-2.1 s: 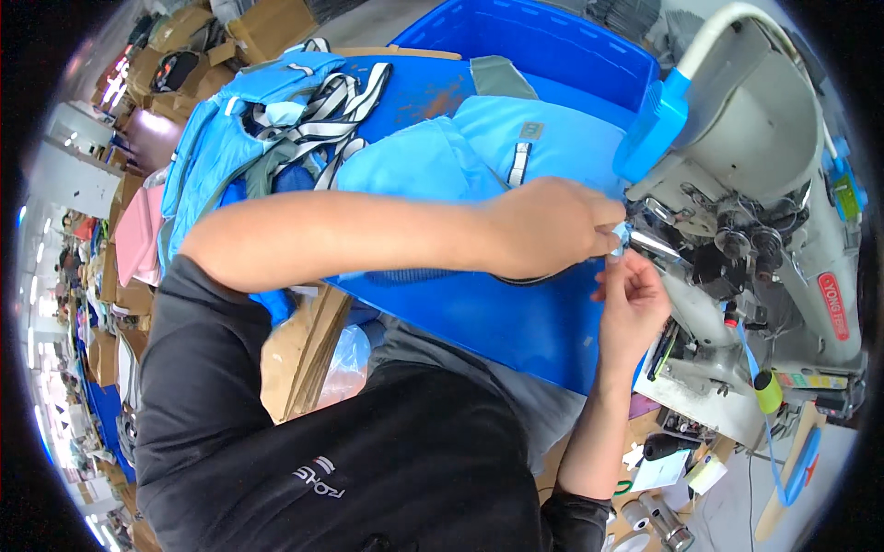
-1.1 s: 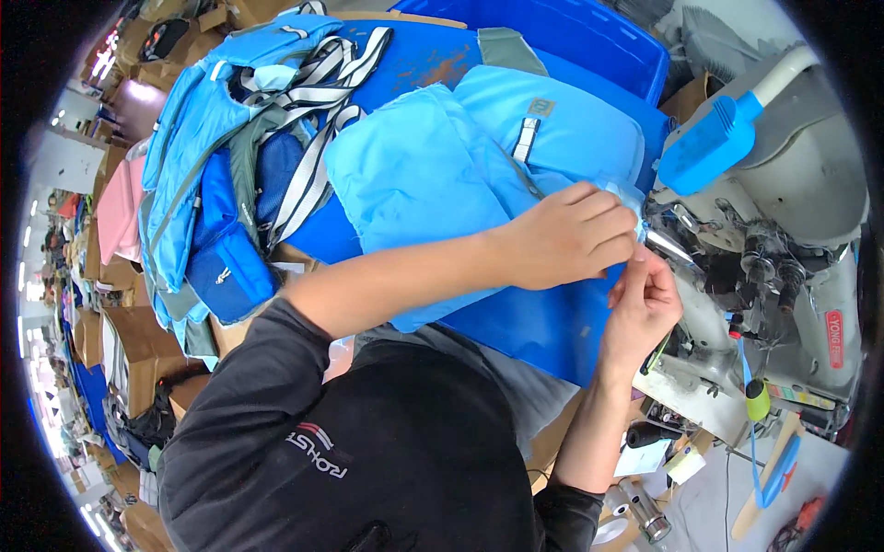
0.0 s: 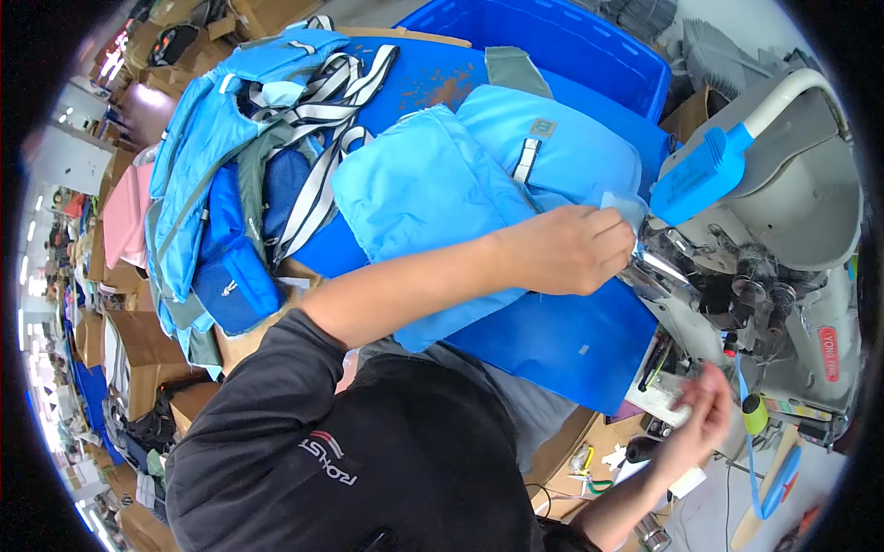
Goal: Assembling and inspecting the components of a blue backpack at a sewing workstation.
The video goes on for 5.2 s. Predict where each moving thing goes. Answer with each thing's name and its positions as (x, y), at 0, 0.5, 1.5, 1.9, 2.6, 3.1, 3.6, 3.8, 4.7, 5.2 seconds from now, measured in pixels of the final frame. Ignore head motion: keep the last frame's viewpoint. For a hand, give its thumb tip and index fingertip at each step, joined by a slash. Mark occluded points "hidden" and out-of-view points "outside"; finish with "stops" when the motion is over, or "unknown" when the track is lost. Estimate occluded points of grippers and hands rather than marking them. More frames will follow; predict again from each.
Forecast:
light blue backpack with grey-green panels: (470, 193) (479, 191) (462, 189) (431, 255) (458, 289) (466, 288) (451, 249) (444, 257) (452, 273) (458, 272)
left hand: (599, 263)/(619, 243) (600, 259)/(614, 243) (571, 218)/(602, 212) (571, 230)/(598, 219) (595, 242)/(623, 233) (598, 236)/(617, 228) (593, 264)/(611, 250) (590, 278)/(611, 253) (587, 277)/(600, 268) (604, 268)/(605, 264)

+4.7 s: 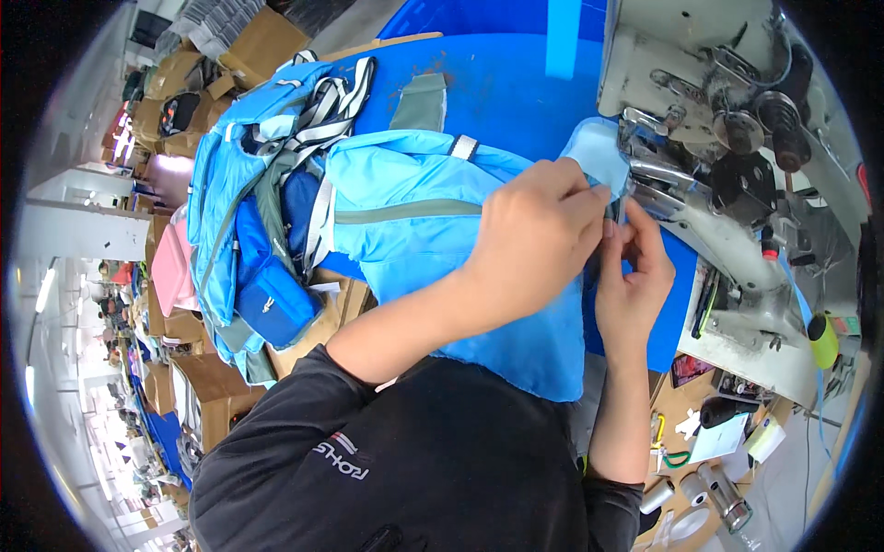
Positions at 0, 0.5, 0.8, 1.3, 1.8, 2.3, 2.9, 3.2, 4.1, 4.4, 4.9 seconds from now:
light blue backpack with grey-green panels: (449, 241) (456, 240) (461, 239) (475, 247) (480, 230) (498, 248) (465, 205) (470, 193) (483, 201) (497, 185) (513, 244)
left hand: (588, 213)/(598, 200) (605, 199)/(605, 195) (605, 201)/(614, 179) (610, 241)/(617, 199) (628, 231)/(633, 189) (428, 201)/(398, 197) (385, 123)/(381, 50) (395, 250)/(386, 210) (426, 266)/(424, 251) (427, 152)/(430, 116) (516, 34)/outside
right hand: (606, 225)/(620, 204) (611, 217)/(619, 188) (614, 216)/(618, 192) (609, 234)/(618, 221) (625, 213)/(628, 201) (616, 226)/(623, 210) (571, 279)/(578, 286) (561, 287)/(579, 245) (565, 351)/(578, 332) (531, 401)/(509, 390) (635, 249)/(664, 226)

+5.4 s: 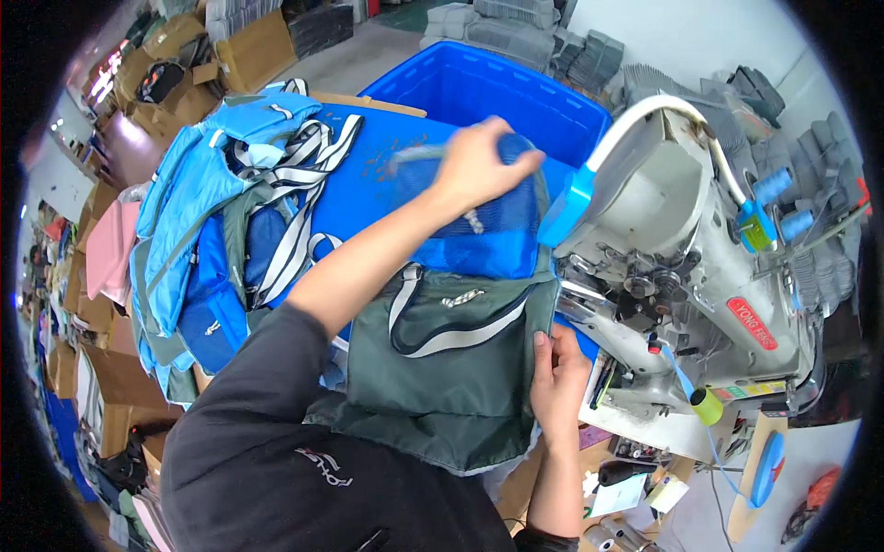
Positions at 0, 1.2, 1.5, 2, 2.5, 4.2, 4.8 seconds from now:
light blue backpack with grey-green panels: (456, 310) (422, 329) (430, 321) (435, 312) (447, 311) (448, 292) (455, 279)
left hand: (535, 167)/(511, 151) (537, 331)/(550, 314) (548, 324)/(551, 314) (542, 346)/(544, 307) (528, 353)/(539, 320) (542, 351)/(553, 306) (514, 376)/(515, 338)
right hand: (538, 336)/(540, 331) (536, 323)/(541, 310) (541, 316)/(539, 303) (543, 322)/(548, 304) (543, 331)/(546, 318) (545, 336)/(545, 319) (555, 309)/(551, 312)

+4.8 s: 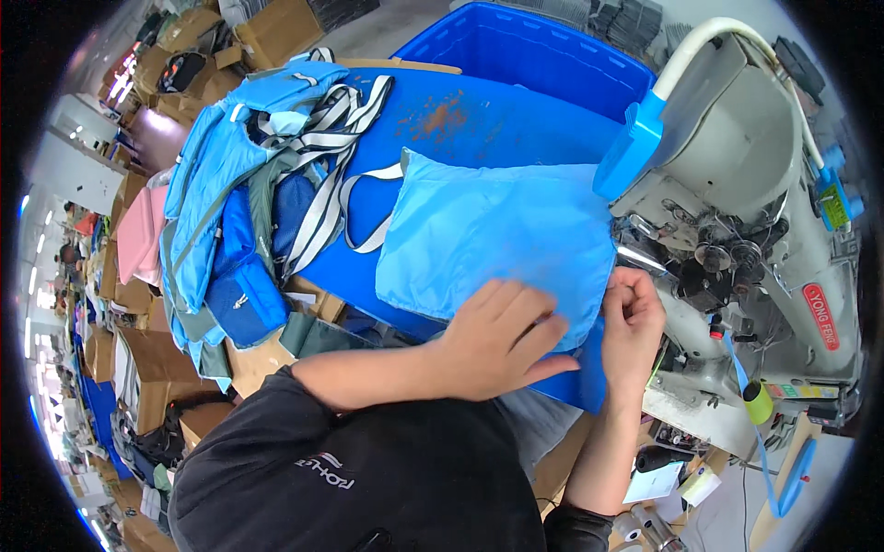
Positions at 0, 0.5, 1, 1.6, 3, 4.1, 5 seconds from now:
light blue backpack with grey-green panels: (497, 241) (499, 242) (500, 238) (494, 241) (484, 219) (488, 272) (484, 264)
left hand: (560, 355)/(563, 312) (513, 388)/(529, 375) (541, 292)/(557, 277) (551, 323)/(586, 293) (581, 268)/(599, 252) (584, 298)/(601, 260) (557, 307)/(581, 275)
right hand: (609, 279)/(604, 283) (565, 317)/(588, 300) (573, 324)/(587, 314) (564, 327)/(573, 315) (590, 271)/(597, 264) (591, 264)/(598, 258) (583, 299)/(587, 290)

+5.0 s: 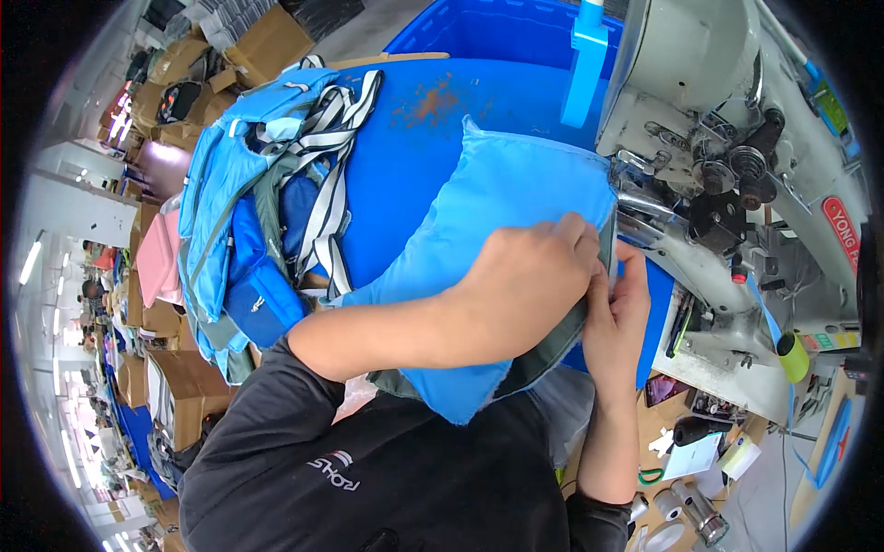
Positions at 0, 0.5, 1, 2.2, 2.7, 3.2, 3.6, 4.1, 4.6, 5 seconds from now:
light blue backpack with grey-green panels: (483, 235) (488, 251) (492, 239) (499, 227) (504, 230) (505, 227) (507, 224) (509, 224) (508, 208) (509, 193)
left hand: (564, 270)/(584, 233) (582, 277)/(595, 237) (593, 260)/(600, 224) (585, 341)/(603, 251) (541, 354)/(574, 300) (546, 328)/(562, 282) (563, 294)/(579, 262) (580, 298)/(603, 263) (603, 249)/(608, 238) (584, 310)/(605, 256)
right hand: (592, 259)/(596, 250) (591, 251)/(604, 232) (593, 255)/(604, 245) (601, 275)/(616, 251) (579, 323)/(602, 298) (593, 286)/(614, 263) (589, 282)/(600, 264) (589, 295)/(596, 266) (606, 246)/(606, 221) (601, 279)/(614, 255)

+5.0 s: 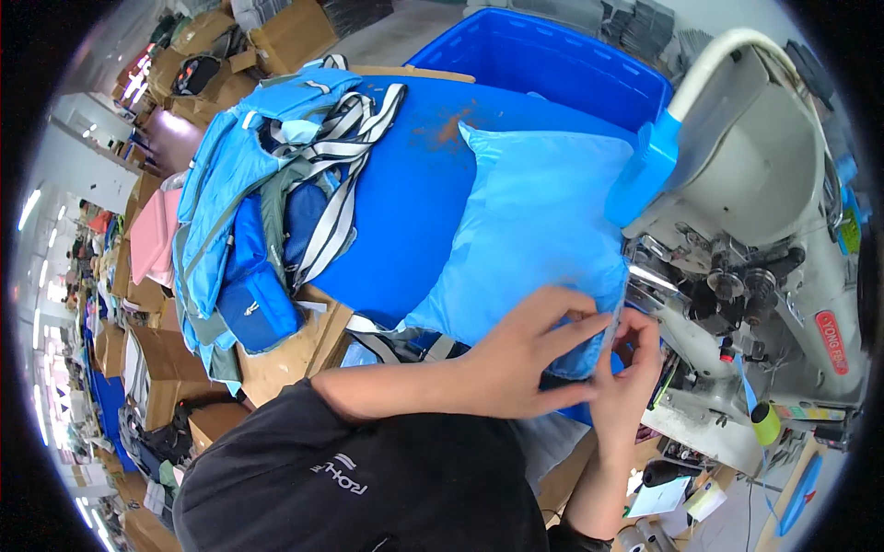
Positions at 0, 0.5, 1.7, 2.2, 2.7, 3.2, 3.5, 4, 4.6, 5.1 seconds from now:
light blue backpack with grey-green panels: (525, 241) (533, 251) (538, 215) (539, 216) (530, 206) (538, 193) (525, 188) (489, 229) (482, 234) (480, 265)
left hand: (580, 365)/(609, 318) (572, 357)/(596, 333) (587, 296)/(603, 286) (591, 294)/(602, 285) (591, 299)/(614, 277) (567, 265)/(582, 254) (564, 269)/(589, 256) (589, 299)/(610, 267) (565, 308)/(607, 270) (583, 323)/(600, 277)
right hand: (599, 334)/(615, 314) (603, 354)/(615, 343) (602, 327)/(616, 305) (598, 319)/(609, 292) (607, 317)/(616, 295) (609, 290)/(611, 300) (607, 287)/(609, 295) (605, 285)/(608, 284) (602, 298)/(612, 293) (605, 299)/(613, 294)

